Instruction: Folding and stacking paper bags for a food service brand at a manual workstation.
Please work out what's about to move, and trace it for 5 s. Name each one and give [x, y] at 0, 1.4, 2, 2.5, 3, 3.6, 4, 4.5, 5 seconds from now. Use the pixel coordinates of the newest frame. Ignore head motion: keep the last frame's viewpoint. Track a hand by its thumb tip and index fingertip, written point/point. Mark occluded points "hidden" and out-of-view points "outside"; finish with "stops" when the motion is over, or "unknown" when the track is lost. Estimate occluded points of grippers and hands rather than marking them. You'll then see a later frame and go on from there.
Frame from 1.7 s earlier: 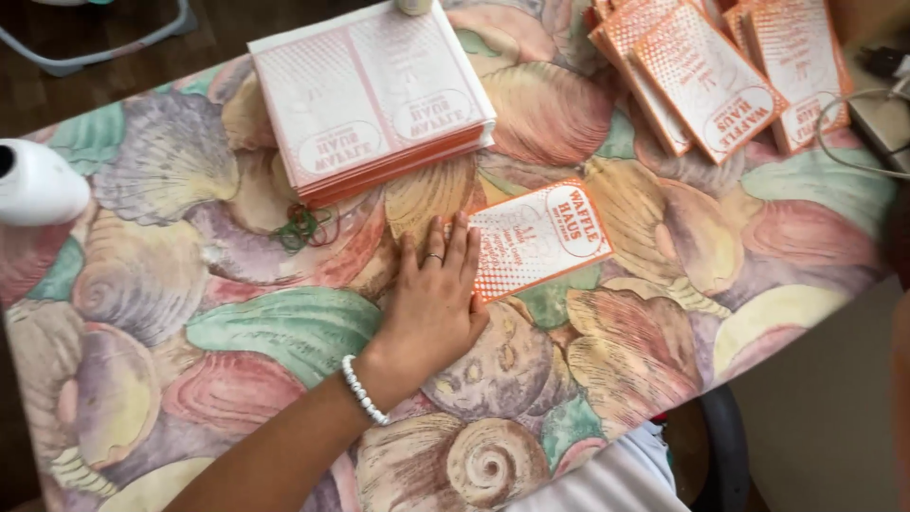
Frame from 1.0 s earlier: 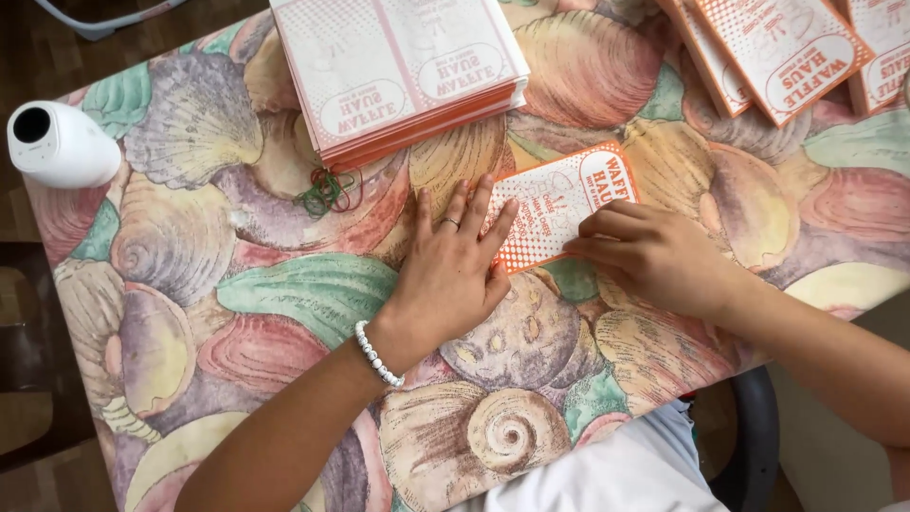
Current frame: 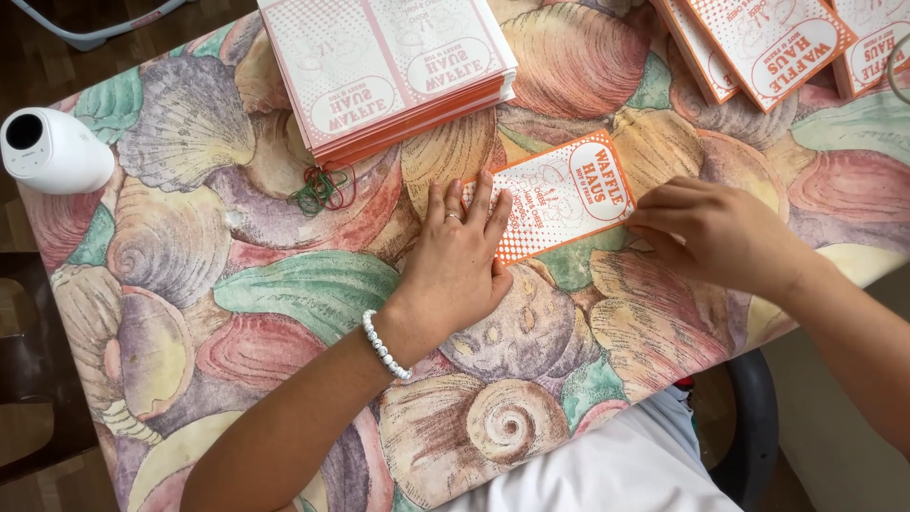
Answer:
folded orange and white paper bags: [547, 199] [612, 117] outside stops
bunch of unfolded printed paper sheets: [387, 51] [387, 51] [387, 51] [380, 32] [372, 35] [376, 37] [376, 32] [378, 34] [377, 25]
left hand: [508, 262]/[509, 190] [473, 123]/[461, 124] [358, 127]/[353, 109] [354, 110]/[315, 84] [332, 111]/[322, 115] [334, 105]/[284, 77] [335, 111]/[324, 113] [329, 102]/[323, 94] [326, 114]/[298, 101]
right hand: [641, 234]/[626, 226] [644, 58]/[655, 60] [429, 79]/[412, 33] [390, 98]/[388, 94] [396, 64]/[418, 54] [372, 95]/[374, 95] [378, 69]/[387, 74] [371, 103]/[373, 100] [381, 76]/[351, 17]

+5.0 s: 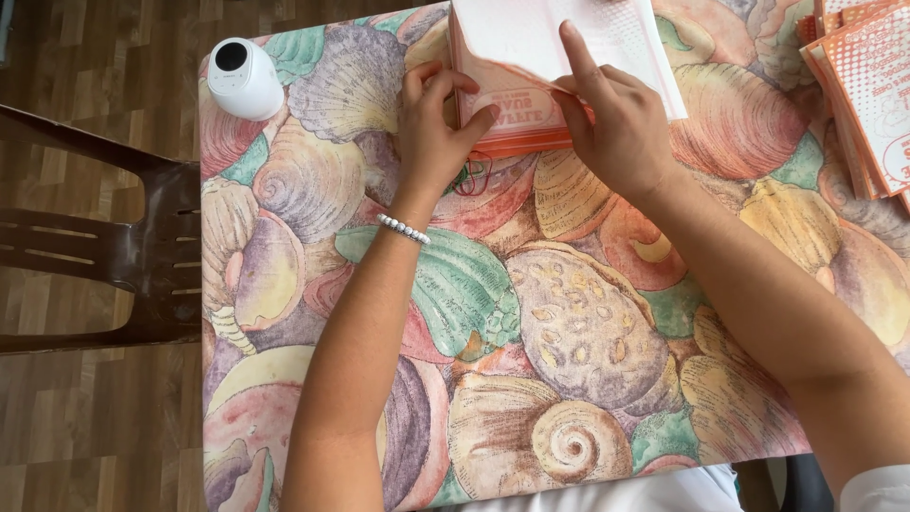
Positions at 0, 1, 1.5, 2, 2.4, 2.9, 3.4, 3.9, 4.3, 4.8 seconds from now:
bunch of unfolded printed paper sheets: [566, 46] [582, 53] [591, 118] [576, 118] [661, 99] [673, 120] [677, 120] [665, 140] [669, 130] [671, 133]
small cream bottle: outside outside [614, 11] outside stops
left hand: [494, 112]/[473, 95] [555, 88]/[544, 109] [474, 30]/[489, 37] [499, 55]/[488, 6] [586, 79]/[560, 19] [578, 113]/[576, 106] [568, 120]/[560, 143] [567, 129]/[561, 148] [570, 138]/[563, 155] [570, 143]/[571, 144]
right hand: [560, 91]/[571, 35] [613, 109]/[621, 67] [601, 32]/outside unknown

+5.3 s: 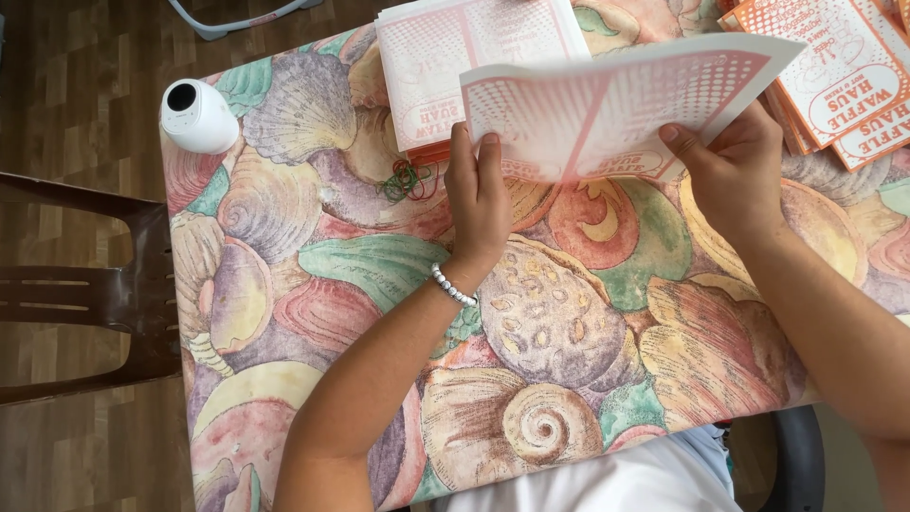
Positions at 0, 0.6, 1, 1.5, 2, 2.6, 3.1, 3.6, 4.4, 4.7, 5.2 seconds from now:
bunch of unfolded printed paper sheets: [604, 114] [612, 115] [610, 112] [608, 108] [581, 117] [608, 275] [585, 264] [581, 265] stops
left hand: [489, 138]/[493, 160] [492, 140]/[496, 156] [496, 141]/[499, 153] [501, 143]/[476, 122] [494, 147]/[473, 125] [493, 244]/[501, 236] [490, 210]/[502, 222] [486, 212]/[491, 234] [479, 199]/[490, 194] [481, 193]/[485, 188] [484, 198]/[486, 198]
right hand: [665, 129]/[683, 110] [659, 135]/[673, 117] [657, 137]/[669, 123] [664, 124]/[715, 75] [544, 67]/[572, 34] [559, 171]/[575, 172] [551, 177]/[563, 178] [549, 178]/[557, 181] [528, 188]/[532, 187] [531, 188]/[531, 186] [543, 194]/[543, 189]

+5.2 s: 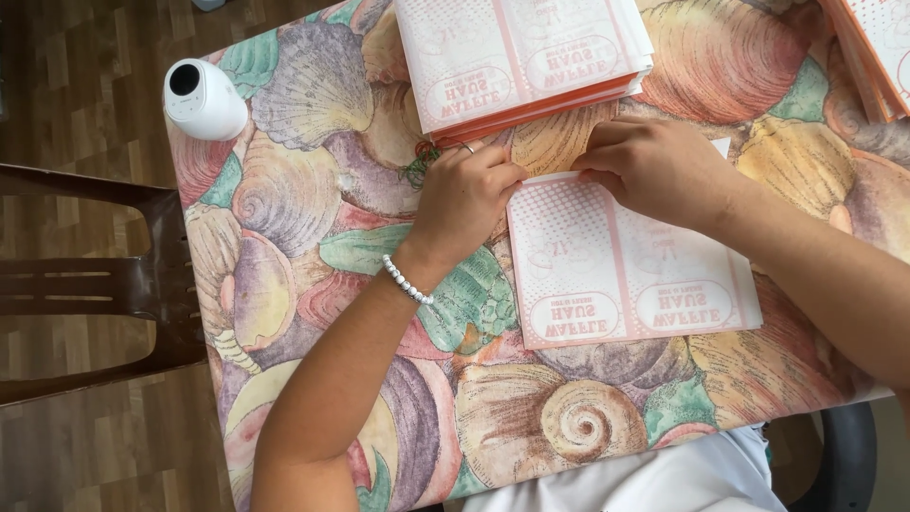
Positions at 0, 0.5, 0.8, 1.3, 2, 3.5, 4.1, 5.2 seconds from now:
bunch of unfolded printed paper sheets: [623, 253] [624, 256] [624, 257] [624, 252] [617, 226] [640, 140] [615, 150] [642, 265]
left hand: [519, 183]/[521, 182] [520, 183]/[530, 188] [530, 191]/[526, 198] [530, 199]/[517, 209] [523, 150]/[527, 163] [504, 168]/[514, 177] [501, 167]/[508, 187] [522, 203]/[529, 185]
right hand: [585, 177]/[586, 171] [596, 180]/[601, 188] [593, 192]/[606, 200] [595, 197]/[601, 198] [689, 163]/[679, 82] [702, 149]/[723, 122] [626, 147]/[709, 14] [600, 194]/[595, 192]

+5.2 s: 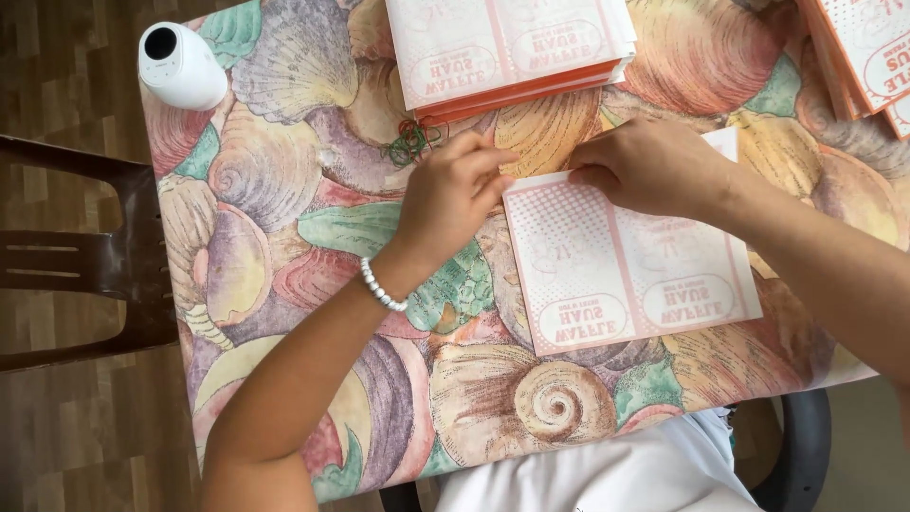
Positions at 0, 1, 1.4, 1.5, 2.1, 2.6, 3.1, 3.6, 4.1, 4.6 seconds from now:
left hand: [508, 180]/[516, 162] [518, 187]/[521, 187] [518, 192]/[521, 180] [518, 188]/[526, 175] [517, 187]/[519, 188] [545, 190]/[514, 201] [518, 198]/[514, 222] [509, 183]/[506, 187] [549, 224]/[553, 187] [552, 212]/[573, 177]
right hand: [585, 174]/[581, 172] [581, 179]/[576, 168] [578, 174]/[581, 173] [577, 175]/[582, 173] [593, 176]/[579, 177] [589, 192]/[578, 187] [598, 194]/[565, 187] [598, 193]/[559, 184] [605, 186]/[609, 182] [610, 184]/[620, 191]

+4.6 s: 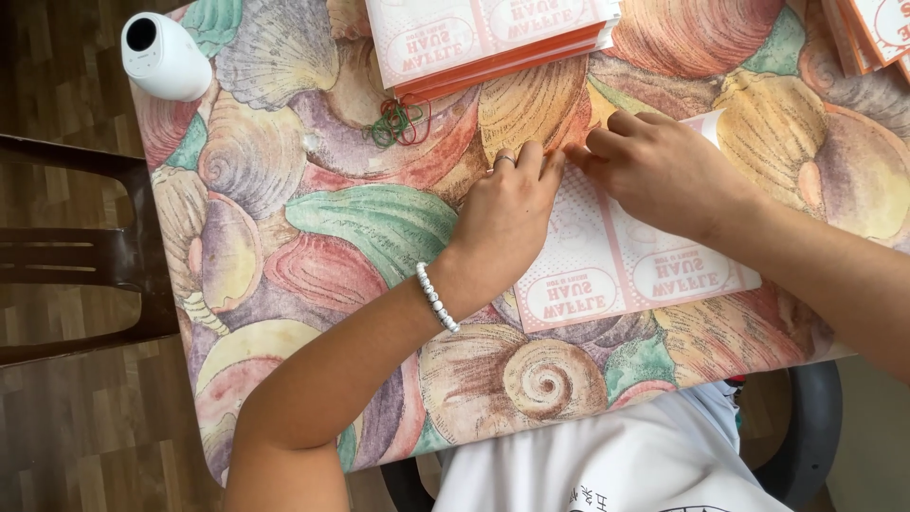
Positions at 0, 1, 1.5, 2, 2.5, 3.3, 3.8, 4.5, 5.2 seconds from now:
bunch of unfolded printed paper sheets: [616, 230] [617, 227] [615, 229] [616, 228] [617, 230] [616, 231] [613, 235] [615, 223] [721, 105]
left hand: [533, 190]/[554, 153] [552, 185]/[583, 144] [569, 193]/[582, 153] [586, 178]/[614, 131] [593, 176]/[624, 134] [594, 177]/[632, 134] [522, 189]/[546, 157] [638, 175]/[624, 113] [633, 91]/[608, 107]
right hand: [592, 159]/[603, 165] [634, 150]/[625, 141] [646, 148]/[651, 146] [653, 147]/[661, 145] [695, 139]/[668, 131] [690, 133]/[659, 129] [631, 149]/[620, 152] [709, 130]/[656, 128] outside

